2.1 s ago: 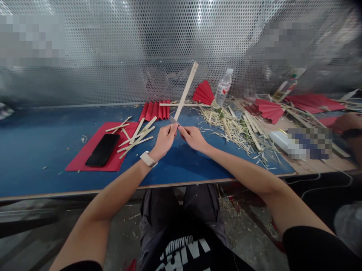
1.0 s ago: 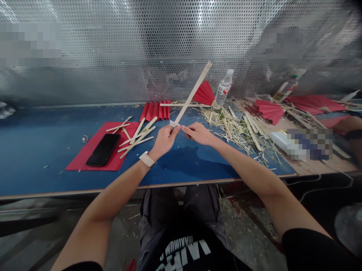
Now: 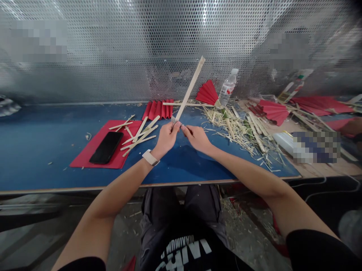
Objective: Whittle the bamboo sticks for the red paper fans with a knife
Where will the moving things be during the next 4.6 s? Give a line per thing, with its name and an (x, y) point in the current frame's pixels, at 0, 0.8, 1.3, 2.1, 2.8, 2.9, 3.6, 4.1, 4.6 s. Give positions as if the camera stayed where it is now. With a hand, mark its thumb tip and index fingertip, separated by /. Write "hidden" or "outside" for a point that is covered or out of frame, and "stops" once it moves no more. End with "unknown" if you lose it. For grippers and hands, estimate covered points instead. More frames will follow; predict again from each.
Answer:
long flat bamboo stick: (189, 91) (195, 92) (199, 95) (192, 93) (191, 91) (193, 92) (195, 94) (192, 95) (190, 99)
right hand: (180, 124)/(186, 136) (181, 126)/(192, 139) (181, 126)/(196, 138) (178, 123)/(187, 138) (180, 125)/(192, 137) (180, 125)/(193, 138) (181, 127)/(192, 139) (179, 124)/(188, 138) (179, 124)/(185, 137)

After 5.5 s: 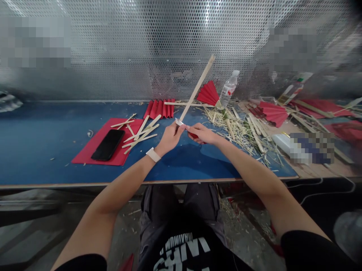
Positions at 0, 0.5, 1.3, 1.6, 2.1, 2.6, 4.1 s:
long flat bamboo stick: (195, 92) (196, 91) (198, 96) (195, 95) (195, 92) (189, 86) (195, 89)

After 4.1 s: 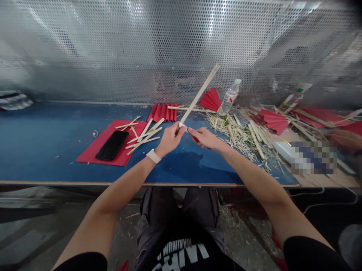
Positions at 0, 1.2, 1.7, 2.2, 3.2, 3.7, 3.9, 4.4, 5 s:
long flat bamboo stick: (199, 96) (192, 96) (187, 97) (191, 98) (190, 100) (192, 104) (193, 105) (192, 101) (195, 103)
right hand: (185, 127)/(197, 141) (184, 126)/(190, 141) (186, 129)/(188, 139) (185, 127)/(196, 140) (182, 127)/(184, 140) (185, 127)/(191, 139) (185, 127)/(192, 140) (184, 125)/(190, 138) (186, 125)/(194, 138)

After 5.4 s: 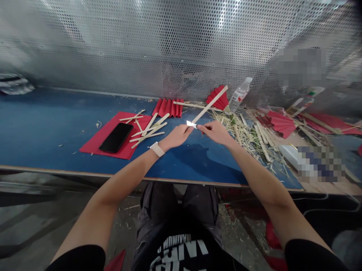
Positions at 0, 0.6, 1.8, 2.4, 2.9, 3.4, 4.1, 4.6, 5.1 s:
long flat bamboo stick: (209, 106) (222, 94) (213, 111) (202, 104) (200, 105) (192, 114) (201, 111) (202, 116) (198, 110)
red-handled knife: (198, 127) (200, 127) (205, 124) (200, 121) (197, 121) (279, 86) (197, 130) (243, 103) (199, 124)
left hand: (193, 127)/(187, 135) (194, 124)/(194, 131) (195, 129)/(190, 137) (194, 122)/(189, 129) (195, 123)/(191, 130) (187, 131)/(185, 137) (192, 130)/(192, 135) (191, 135)/(192, 139) (190, 128)/(192, 133)
right hand: (195, 124)/(204, 137) (194, 127)/(204, 134) (202, 124)/(210, 127) (196, 121)/(204, 125) (192, 122)/(202, 124) (271, 73)/(281, 90) (195, 129)/(201, 133) (240, 99)/(241, 108) (196, 127)/(197, 128)

